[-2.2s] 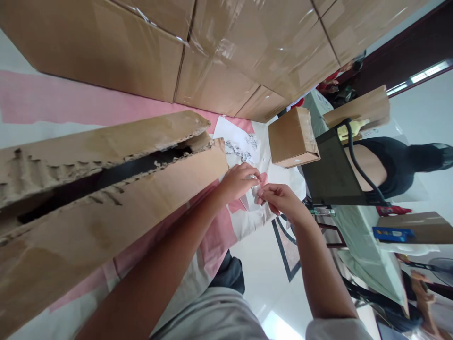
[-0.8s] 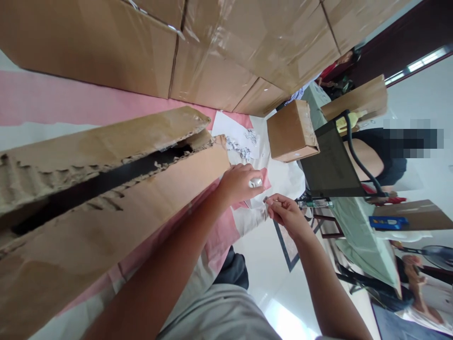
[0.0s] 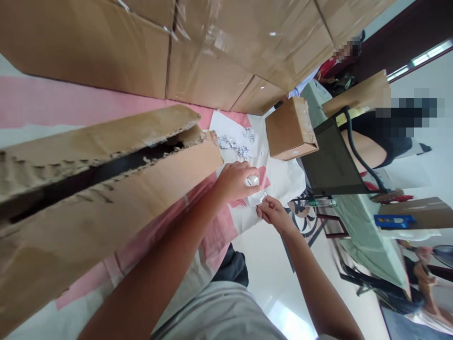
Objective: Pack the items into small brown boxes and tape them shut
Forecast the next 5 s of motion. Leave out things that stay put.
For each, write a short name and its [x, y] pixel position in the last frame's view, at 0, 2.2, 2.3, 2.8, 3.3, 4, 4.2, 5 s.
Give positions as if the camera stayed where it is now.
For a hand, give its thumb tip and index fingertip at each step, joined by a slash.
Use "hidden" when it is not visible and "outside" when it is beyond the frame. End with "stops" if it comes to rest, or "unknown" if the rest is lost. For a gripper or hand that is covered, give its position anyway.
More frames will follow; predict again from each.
small brown cardboard box with torn flaps: [103, 198] [161, 188] [186, 188] [188, 195] [188, 201] [186, 203] [189, 203] [187, 211]
white tape dispenser: [251, 179] hidden hidden hidden hidden hidden hidden [237, 171]
strip of clear tape: [261, 196] [166, 93] [166, 86] [156, 103] [160, 101] [163, 122] [163, 133] [186, 140]
right hand: [257, 202]/[262, 209] [161, 65]/[171, 21] [157, 60]/[165, 14] [167, 98]/[134, 37] [185, 114]/[141, 21] [170, 121]/[105, 42] [173, 123]/[115, 53] [202, 132]/[196, 89]

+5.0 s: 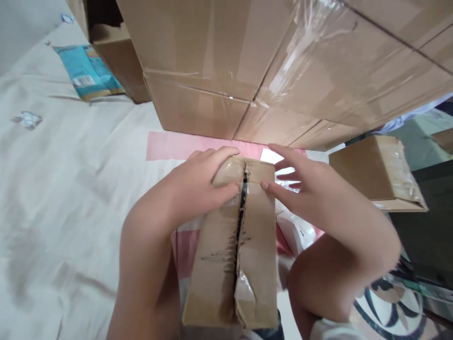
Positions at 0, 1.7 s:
small brown cardboard box with torn flaps: [234, 244] [249, 317]
left hand: [235, 183]/[241, 153] [275, 285]/[279, 206]
right hand: [265, 184]/[266, 148] outside/[301, 258]

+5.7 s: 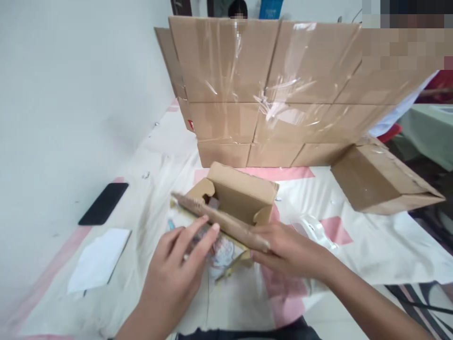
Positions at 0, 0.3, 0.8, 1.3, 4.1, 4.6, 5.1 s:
small brown cardboard box with torn flaps: [230, 212] [245, 232] [245, 241] [242, 247] [228, 297] [235, 251] [234, 235]
blue and yellow snack packet: [216, 251] [240, 285] [257, 278] [277, 269] [243, 293] hidden hidden
left hand: [201, 246]/[215, 228] [228, 286]/[235, 264] unknown
right hand: [249, 251]/[258, 259] [276, 291]/[273, 289] [293, 284]/[293, 276] [284, 287]/[306, 294] [282, 302]/[281, 257] [280, 234]/[273, 235] [285, 229]/[277, 222]

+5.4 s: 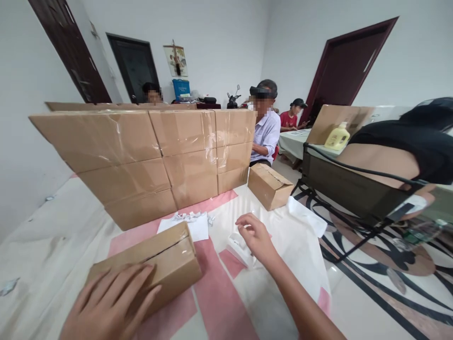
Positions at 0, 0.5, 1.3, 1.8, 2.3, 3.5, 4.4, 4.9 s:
small brown cardboard box with torn flaps: [147, 269] [170, 264] stops
white tape dispenser: [241, 251] [244, 250] [243, 252] [244, 255] [239, 250] [227, 240] stops
left hand: [156, 292]/[160, 275] [245, 259]/[244, 236] [244, 261]/[241, 236] [248, 261]/[239, 233] [245, 255]/[231, 229] [235, 246]/[218, 223] [234, 245]/[217, 226] [217, 230]/[217, 228]
right hand: [239, 227]/[235, 228] [246, 220]/[244, 229] [245, 225]/[242, 228] [245, 225]/[243, 227] [247, 227]/[248, 228] [244, 242]/[244, 239] [242, 239]/[245, 244] [240, 239]/[240, 244]

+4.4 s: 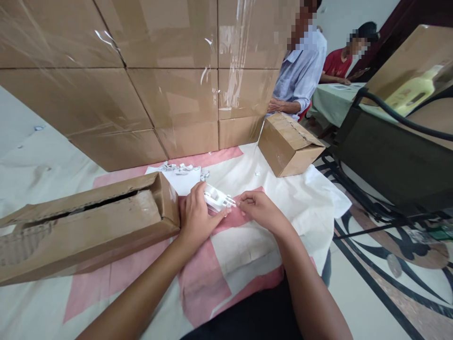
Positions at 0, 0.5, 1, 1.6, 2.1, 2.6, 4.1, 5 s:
left hand: [225, 207]/[207, 183] [206, 187]/[208, 185] [203, 186]/[207, 186] [202, 185]/[207, 187] unknown
right hand: [235, 203]/[237, 209] [232, 203]/[232, 208] [229, 204]/[230, 208] [230, 207]/[230, 209] [229, 205]/[230, 209] [231, 207]/[233, 210] [243, 214]/[242, 217] [242, 215]/[242, 219]

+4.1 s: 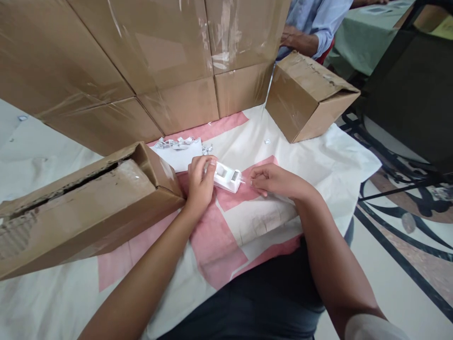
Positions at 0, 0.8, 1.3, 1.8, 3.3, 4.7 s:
small brown cardboard box with torn flaps: [91, 210] [91, 210] [91, 210] [91, 210] [91, 210] [117, 197]
white tape dispenser: [226, 177] [218, 173] stops
strip of clear tape: [245, 180] hidden hidden hidden hidden [23, 215]
left hand: [212, 163]/[217, 162] [265, 179]/[279, 150] [295, 156]/[292, 158] [289, 157]/[288, 162] [279, 187]/[282, 178] outside

